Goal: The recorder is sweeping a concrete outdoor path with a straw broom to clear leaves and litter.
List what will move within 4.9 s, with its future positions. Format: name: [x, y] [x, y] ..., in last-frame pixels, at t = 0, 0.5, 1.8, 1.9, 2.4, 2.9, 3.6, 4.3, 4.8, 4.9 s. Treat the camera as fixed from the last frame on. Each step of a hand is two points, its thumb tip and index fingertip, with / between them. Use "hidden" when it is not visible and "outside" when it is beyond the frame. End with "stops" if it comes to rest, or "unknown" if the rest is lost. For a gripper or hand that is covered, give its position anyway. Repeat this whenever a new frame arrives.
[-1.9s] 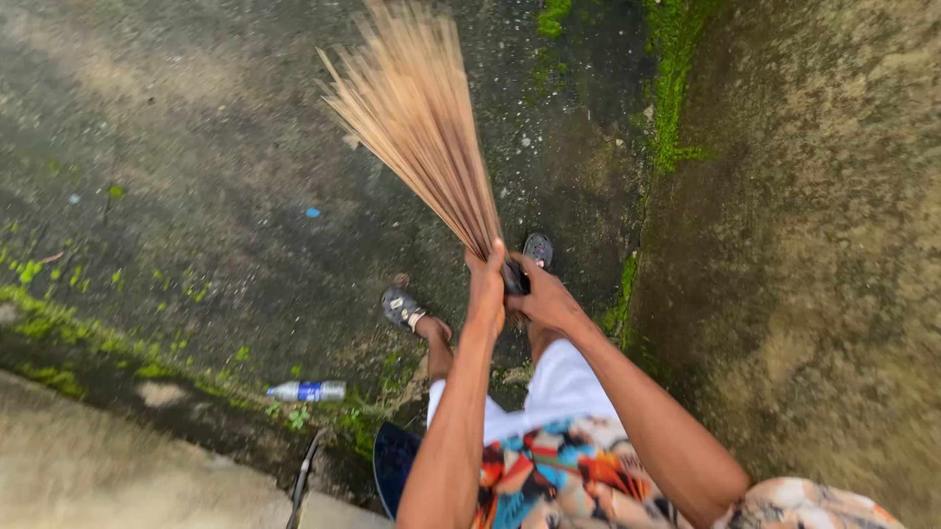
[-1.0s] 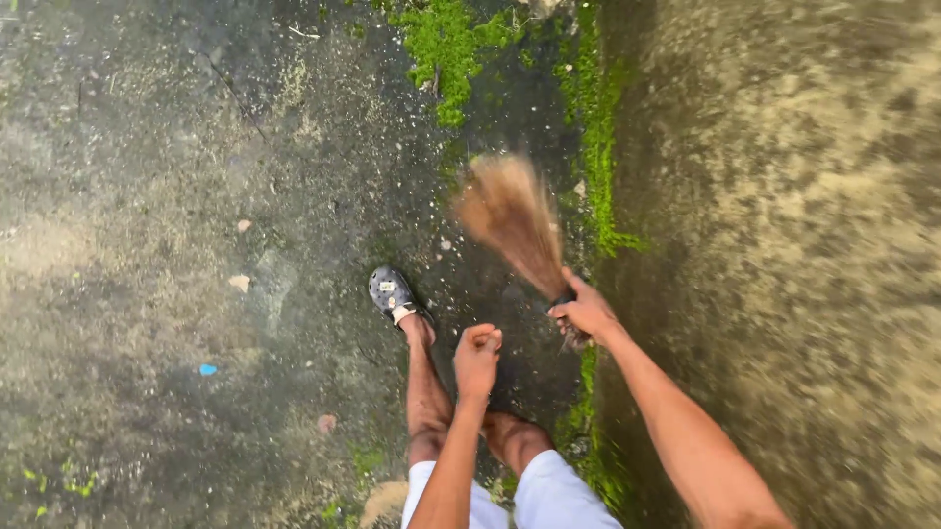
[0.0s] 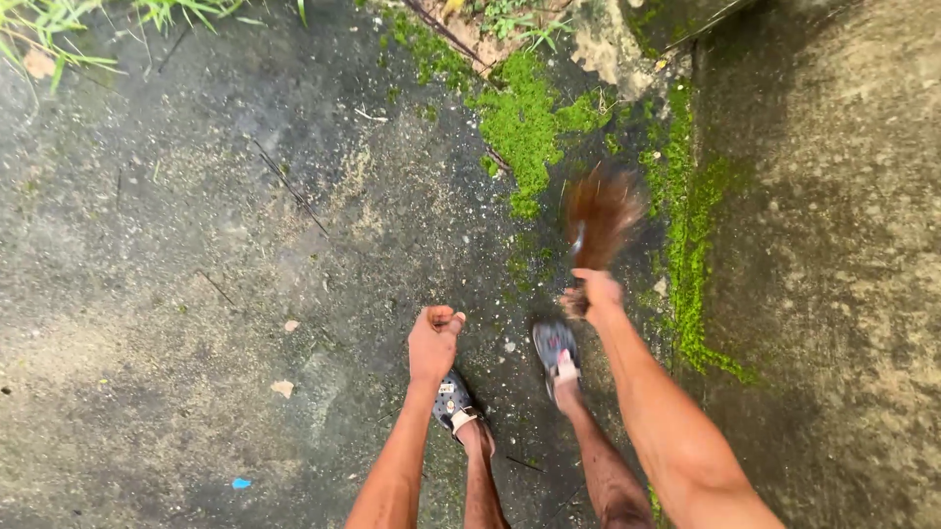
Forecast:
straw hand broom: [595, 235] [471, 194] [499, 154] [584, 117] [352, 223] [239, 287] [235, 289] [101, 280] [270, 370] [165, 341]
left hand: [460, 317]/[449, 315] [441, 297]/[450, 312] [464, 247]/[469, 253] [448, 262]/[454, 269] [394, 314]/[402, 318] [323, 372]/[336, 367] [307, 366]/[323, 366] [196, 352]/[203, 342] [319, 413]/[341, 404] [348, 405]/[361, 405]
right hand: [574, 272]/[581, 272] [542, 289]/[537, 249] [582, 225]/[589, 199] [599, 187]/[614, 162] [440, 293]/[440, 251] [283, 323]/[279, 296] [321, 305]/[319, 279] [194, 301]/[186, 268] [273, 325]/[290, 320] [173, 295]/[174, 281]

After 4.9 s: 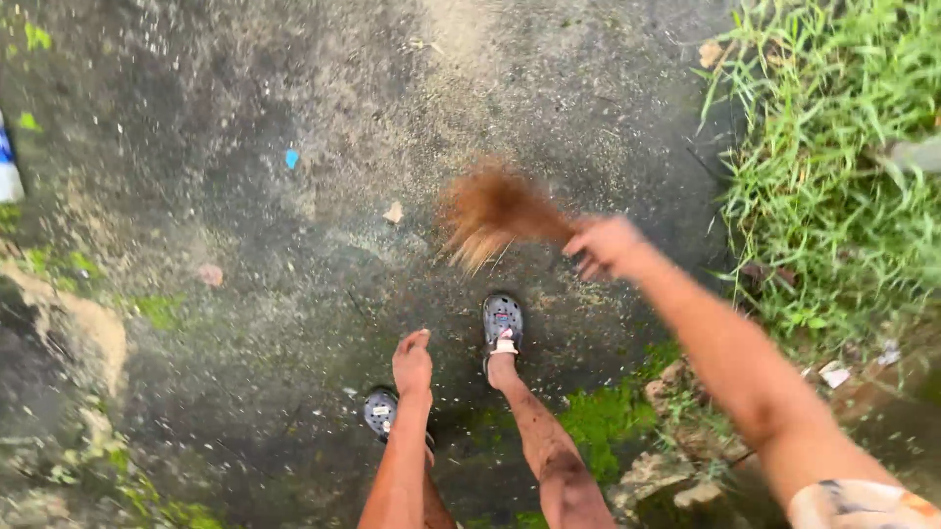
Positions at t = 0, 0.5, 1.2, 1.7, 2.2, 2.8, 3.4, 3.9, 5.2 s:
straw hand broom: [515, 215] [341, 276] [189, 352] [219, 138] [177, 252] [116, 329] outside outside outside
plastic bottle with blue label: [6, 156] [6, 156] [6, 156] [6, 156] [6, 156] [6, 156] [6, 156] [6, 156] outside
left hand: [422, 335]/[416, 339] [402, 309]/[420, 315] [280, 304]/[299, 308] [256, 321]/[274, 319] [253, 366]/[284, 372] [185, 336]/[227, 327] [49, 340]/[88, 331] [131, 331]/[149, 334] outside/[30, 367]
right hand: [567, 251]/[567, 231] [416, 320]/[413, 294] [270, 356]/[265, 333] [294, 191]/[284, 187] [233, 280]/[244, 270] [165, 324]/[152, 306] [35, 325]/[32, 291] [45, 278]/[47, 243] outside

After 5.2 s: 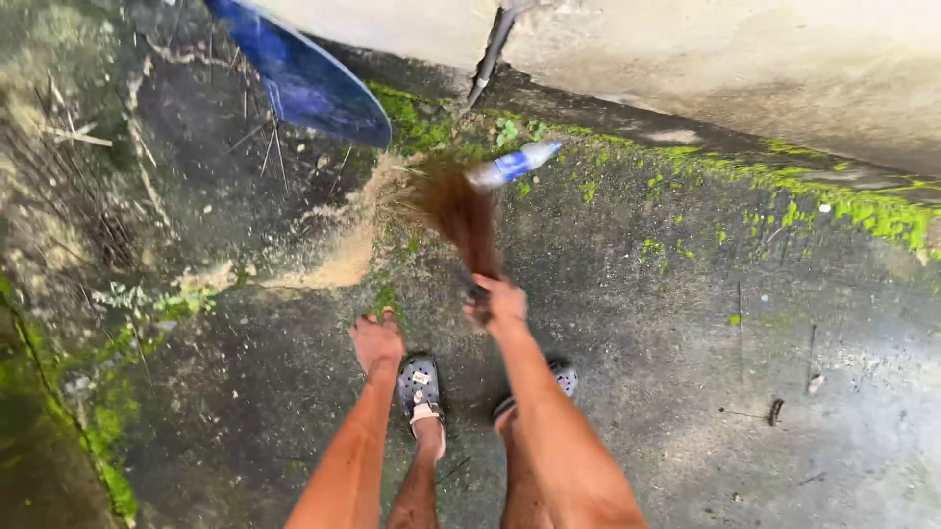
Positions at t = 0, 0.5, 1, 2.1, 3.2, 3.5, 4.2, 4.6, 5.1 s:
straw hand broom: [465, 228] [493, 248] [661, 281] [713, 218] [930, 316] [777, 330] [760, 398] outside [861, 379]
plastic bottle with blue label: [515, 165] [702, 216] [752, 218] [796, 295] stops
left hand: [386, 307]/[369, 316] [478, 253]/[464, 258] [493, 290]/[477, 298] [632, 306]/[615, 292] [688, 292]/[668, 287] [753, 309]/[732, 303] [745, 315]/[725, 308] [815, 340]/[807, 341] [808, 333]/[791, 329]
right hand: [480, 278]/[479, 273] [504, 318]/[503, 302] [644, 333]/[635, 333] [719, 266]/[712, 268] [905, 357]/[899, 358] [789, 385]/[781, 396] [764, 454]/[771, 462] outside [859, 423]/[855, 435]

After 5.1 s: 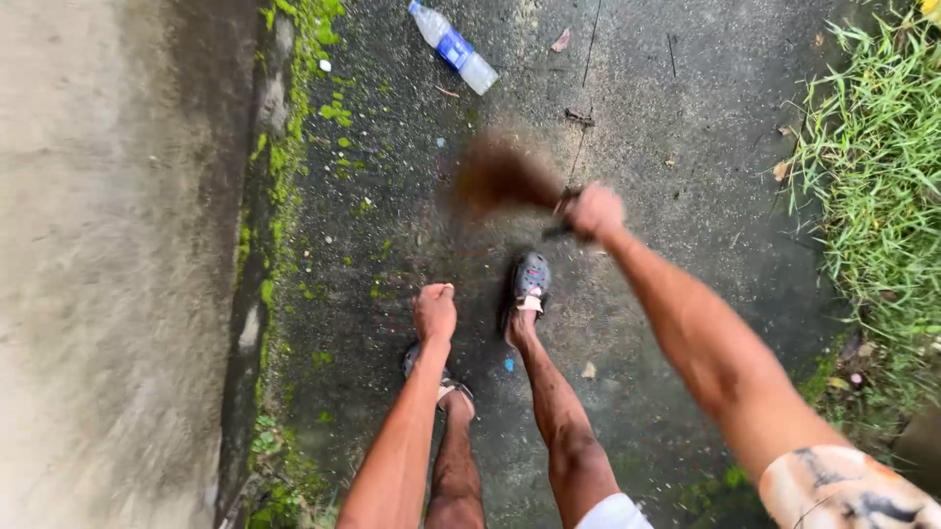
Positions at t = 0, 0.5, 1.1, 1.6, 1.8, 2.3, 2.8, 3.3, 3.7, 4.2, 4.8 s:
straw hand broom: [515, 182] [435, 167] outside outside outside outside outside outside [573, 84] outside outside
small white bottle cap: [325, 65] [325, 65] [325, 65] [325, 65] [325, 65] outside outside stops
left hand: [450, 284]/[447, 289] [480, 241]/[476, 252] [451, 192]/[445, 205] [392, 159]/[384, 173] [365, 146]/[354, 158] [368, 136]/[362, 148] [385, 90]/[378, 109] [477, 118]/[473, 127] [518, 89]/[506, 100] [596, 92]/[587, 101] [702, 42]/[680, 52]
right hand: [560, 210]/[577, 203] [499, 193]/[495, 186] [547, 85]/[537, 98] [478, 14]/[482, 2] [433, 8]/[434, 22] [425, 44]/[423, 49] outside [610, 2]/[622, 18] [628, 140]/[617, 113] outside [820, 15]/outside

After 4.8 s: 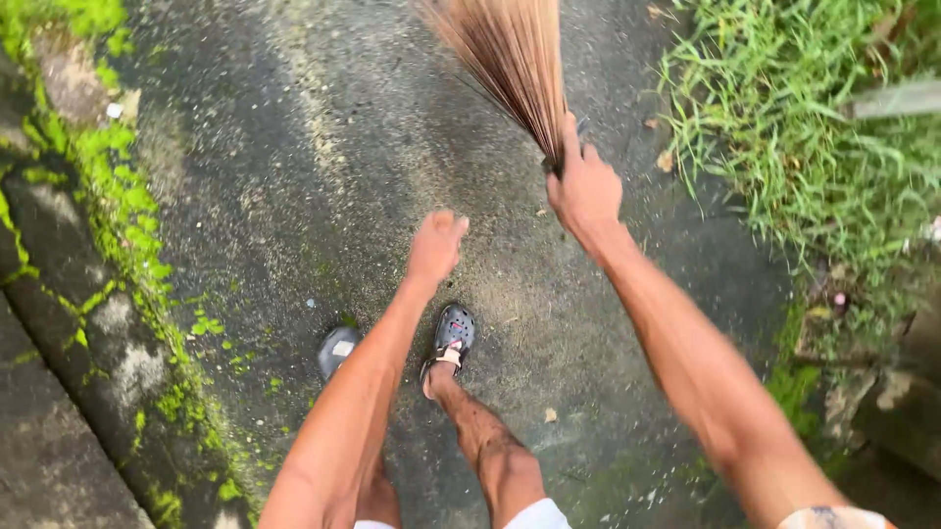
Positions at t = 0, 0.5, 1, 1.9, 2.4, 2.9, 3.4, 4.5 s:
straw hand broom: [522, 66] [553, 422] [553, 164] [634, 271] [661, 90] [636, 30] outside outside
left hand: [463, 220]/[452, 227] [562, 209]/[547, 202] [559, 185]/[562, 162] [562, 124]/[557, 108] [619, 65]/[608, 59] [661, 56]/[655, 58] [643, 18]/[638, 23] outside
right hand: [556, 170]/[575, 113] [590, 427]/[564, 415] [503, 246]/[498, 236] [615, 276]/[604, 275] [660, 156]/[647, 159] [637, 103]/[651, 99] [673, 33]/[668, 36] outside

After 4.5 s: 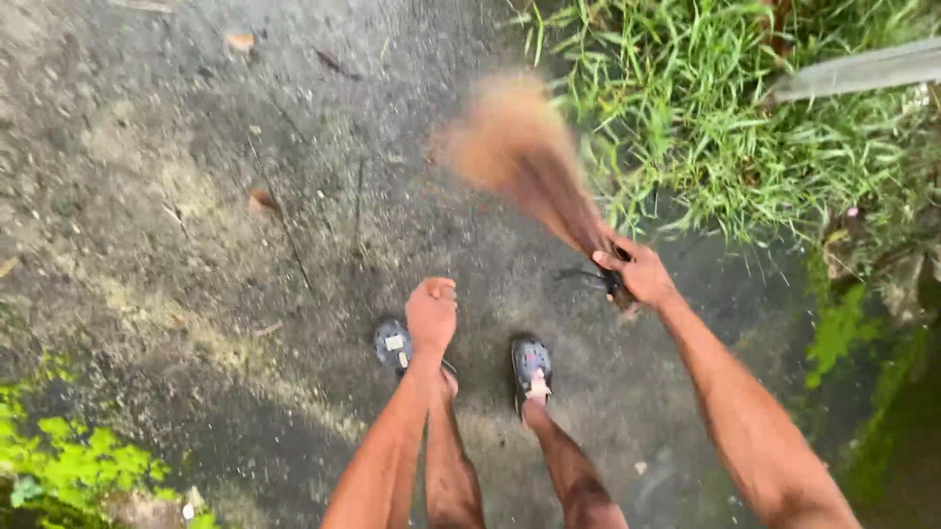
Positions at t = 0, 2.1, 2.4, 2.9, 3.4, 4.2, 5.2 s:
straw hand broom: [544, 179] [343, 309] [164, 106] [345, 296] [175, 359] [204, 467] outside
small white bottle cap: [188, 511] [188, 511] [188, 511] [188, 511] [188, 511] [188, 511] outside
left hand: [446, 287]/[451, 285] [232, 291]/[205, 312] [229, 269]/[225, 280] [248, 314]/[256, 327] [261, 328]/[280, 342] [235, 431]/[251, 435] [267, 509]/[269, 502]
right hand: [595, 256]/[602, 227] [358, 260]/[355, 265] [262, 86]/[259, 87] [383, 272]/[376, 265] [225, 306]/[236, 300] [221, 439]/[217, 417] outside

